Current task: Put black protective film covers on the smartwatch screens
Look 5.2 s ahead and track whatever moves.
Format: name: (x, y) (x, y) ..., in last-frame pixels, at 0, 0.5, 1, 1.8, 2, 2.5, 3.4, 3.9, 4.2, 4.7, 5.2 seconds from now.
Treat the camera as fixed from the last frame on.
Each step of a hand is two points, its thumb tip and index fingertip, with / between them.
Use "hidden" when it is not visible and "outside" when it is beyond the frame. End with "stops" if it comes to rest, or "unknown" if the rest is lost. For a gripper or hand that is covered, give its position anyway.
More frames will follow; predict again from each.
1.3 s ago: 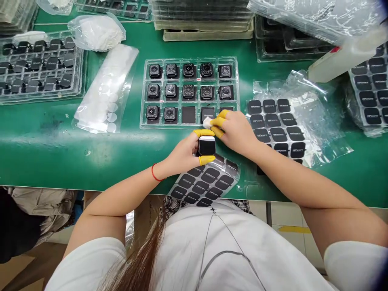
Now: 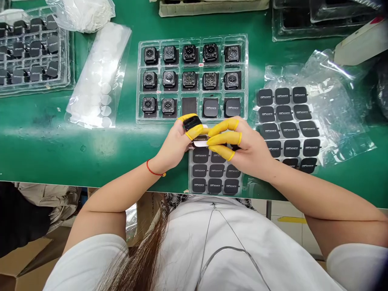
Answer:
black smartwatch body: (193, 124) (211, 143) (209, 143) (199, 123) (196, 119) (190, 107) stops
black smartwatch body: (169, 106) (169, 106) (169, 106) (168, 108) (166, 108) (204, 145) (206, 140) (209, 147) (207, 143) (200, 132) (186, 117)
small white wiping cloth: hidden hidden hidden (194, 132) (194, 132) (194, 132) (220, 137) (213, 140) (214, 119) stops
clear sheet of black film covers: (215, 168) (213, 177) (213, 177) (208, 180) (208, 180) (208, 180) (208, 180) (208, 180) (215, 172) (215, 169) (217, 150)
black protective film cover: hidden (212, 143) (211, 143) (199, 123) (196, 118) (190, 107) stops
left hand: (207, 128)/(199, 117) (218, 156)/(217, 131) (218, 156)/(217, 132) (214, 157)/(217, 149) (213, 154)/(216, 148) (221, 156)/(215, 129) (215, 156)/(213, 131) (217, 161)/(217, 137) (216, 156)/(210, 127) (213, 146)/(204, 116) (200, 130)/(193, 103)
right hand: (213, 143)/(209, 146) (215, 135)/(215, 135) (216, 135)/(213, 135) (170, 108)/(173, 107) (166, 101)/(167, 105) (210, 140)/(204, 144) (214, 135)/(210, 137) (212, 138)/(207, 141) (220, 131)/(211, 133) (209, 147)/(206, 135) (226, 140)/(220, 116)

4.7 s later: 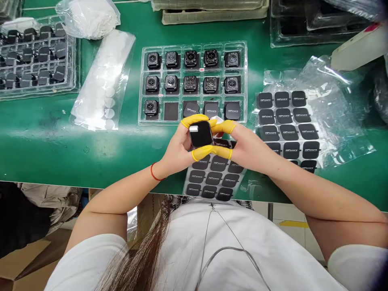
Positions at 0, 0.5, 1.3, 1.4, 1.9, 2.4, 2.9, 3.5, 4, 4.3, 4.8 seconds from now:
black smartwatch body: (201, 134) (188, 120) (193, 124) (192, 122) (208, 143) (210, 145) (210, 143) (168, 113) (168, 111) stops
black smartwatch body: (152, 107) (152, 107) (152, 107) (152, 107) (152, 107) (152, 107) (152, 107) (152, 107) (150, 109) (148, 108) (193, 125)
clear sheet of black film covers: (215, 171) (217, 153) (216, 147) (218, 147) (211, 175) stops
black protective film cover: hidden hidden (237, 130) (239, 128) (215, 145) (212, 145) (211, 143) hidden hidden hidden (169, 109)
left hand: (213, 148)/(205, 119) (201, 132)/(194, 106) (206, 142)/(197, 107) (204, 138)/(196, 106) (214, 156)/(215, 130) (215, 157)/(216, 133) (216, 157)/(217, 133) (210, 152)/(214, 142) (210, 150)/(214, 148) (210, 150)/(213, 149) (210, 144)/(196, 110)
right hand: (210, 149)/(207, 138) (226, 143)/(221, 120) (236, 124)/(236, 118) (238, 120)/(239, 116) (217, 135)/(218, 134) (213, 137)/(212, 138) (210, 146)/(206, 129) (157, 105)/(158, 105) (141, 104)/(149, 109) (140, 100)/(145, 106) (196, 125)/(191, 113)

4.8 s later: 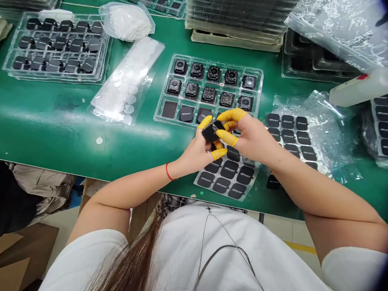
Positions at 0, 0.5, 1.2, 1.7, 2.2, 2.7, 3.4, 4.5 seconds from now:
black smartwatch body: (212, 132) (224, 151) (225, 152) (221, 147) (226, 151) (215, 135) (215, 133) (224, 150)
small white wiping cloth: (232, 132) (232, 132) (223, 132) (225, 150) (231, 131) (230, 121) stops
clear sheet of black film covers: (227, 174) (227, 174) (227, 174) (227, 174) (227, 174) (229, 166) (234, 159) (235, 177)
black protective film cover: hidden hidden hidden hidden hidden hidden (234, 146) (227, 150)
left hand: (230, 151)/(218, 119) (237, 167)/(234, 142) (233, 166)/(232, 144) (233, 162)/(229, 139) (237, 165)/(231, 141) (232, 147)/(219, 124) (231, 148)/(220, 119) (230, 162)/(231, 139)
right hand: (218, 131)/(214, 121) (224, 160)/(222, 156) (229, 135)/(225, 131) (226, 151)/(218, 156) (233, 140)/(224, 140) (227, 147)/(222, 143) (242, 141)/(237, 138) (233, 144)/(231, 143)

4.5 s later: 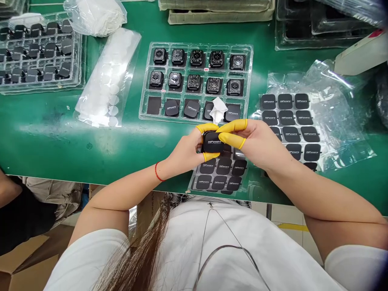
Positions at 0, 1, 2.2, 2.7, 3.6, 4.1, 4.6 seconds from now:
black smartwatch body: (212, 142) (214, 142) (153, 103) stops
black smartwatch body: (157, 78) (157, 78) (185, 99) (209, 137) (207, 136) (201, 132) (203, 130)
small white wiping cloth: (218, 110) (218, 110) (218, 110) (218, 110) (201, 149) (210, 110) (210, 110)
clear sheet of black film covers: (219, 171) (215, 181) (215, 181) (215, 181) (215, 181) (217, 158) (227, 170)
black protective film cover: (213, 142) (214, 142) (153, 103) stops
left hand: (218, 155)/(217, 130) (222, 155)/(217, 130) (204, 132)/(194, 110) (219, 150)/(218, 127) (217, 152)/(215, 127) (212, 145)/(200, 118) (215, 140)/(206, 120)
right hand: (217, 136)/(216, 134) (212, 130)/(206, 128) (189, 91)/(176, 88) (246, 137)/(242, 131) (210, 136)/(202, 139) (210, 135)/(207, 133) (219, 127)/(217, 128)

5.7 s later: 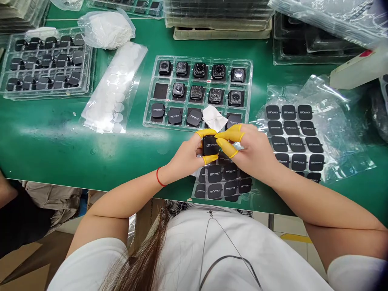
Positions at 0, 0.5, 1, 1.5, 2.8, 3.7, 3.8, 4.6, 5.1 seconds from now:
black smartwatch body: (210, 145) (210, 143) (161, 92) stops
black smartwatch body: (179, 91) (179, 91) (180, 88) (182, 85) (217, 154) (204, 141) (205, 139) (188, 122) (182, 119)
small white wiping cloth: (214, 118) (214, 118) (214, 118) (214, 118) (214, 118) (200, 140) (195, 152) (207, 117) (207, 117)
clear sheet of black film covers: (222, 179) (214, 180) (214, 180) (214, 180) (214, 180) (214, 180) (214, 180) (216, 141) (210, 137)
black protective film cover: (211, 145) (210, 143) (161, 92) stops
left hand: (218, 158)/(215, 135) (217, 155)/(212, 133) (201, 157)/(217, 144) (199, 144)/(209, 133) (225, 169)/(226, 148) (215, 153)/(212, 131) (216, 154)/(213, 132) (202, 137)/(189, 108) (198, 132)/(182, 104)
right hand: (218, 140)/(215, 139) (208, 130)/(201, 126) (164, 85)/(162, 85) (181, 83)/(178, 79) (249, 146)/(247, 138) (204, 142)/(200, 143) (204, 142)/(199, 143) (230, 105)/(224, 114) (231, 116)/(228, 109)

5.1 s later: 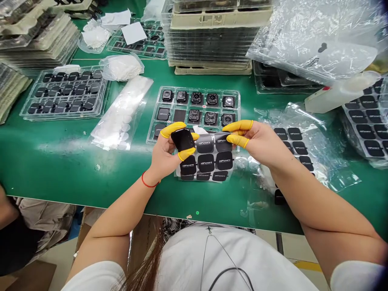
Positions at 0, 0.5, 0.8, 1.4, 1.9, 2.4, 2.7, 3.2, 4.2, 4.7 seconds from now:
black smartwatch body: (182, 140) (200, 152) (205, 159) (204, 158) (198, 122) (179, 116) stops
black smartwatch body: (195, 116) (195, 116) (195, 116) (195, 116) (194, 116) (194, 116) (197, 108) (205, 161) stops
small white wiping cloth: (200, 130) (200, 130) (200, 130) (200, 130) (200, 130) (200, 130) (200, 130) (200, 130) (201, 136) (205, 149)
clear sheet of black film covers: (206, 155) (211, 190) (211, 190) (211, 190) (211, 190) (222, 202) (213, 208) stops
black protective film cover: (223, 142) (214, 153) (206, 159) (204, 158) (198, 122) (179, 116) stops
left hand: (196, 151)/(182, 128) (210, 163)/(203, 143) (212, 169)/(208, 149) (211, 169)/(207, 148) (203, 161)/(199, 141) (201, 169)/(210, 155) (199, 159)/(201, 144) (213, 174)/(212, 153) stops
right hand: (223, 137)/(221, 131) (219, 144)/(219, 142) (207, 154)/(206, 153) (210, 151)/(207, 150) (195, 116)/(190, 116) (195, 120)/(196, 114) (202, 111)/(196, 108) (222, 162)/(217, 162) (210, 135)/(208, 135) (204, 160)/(199, 162)

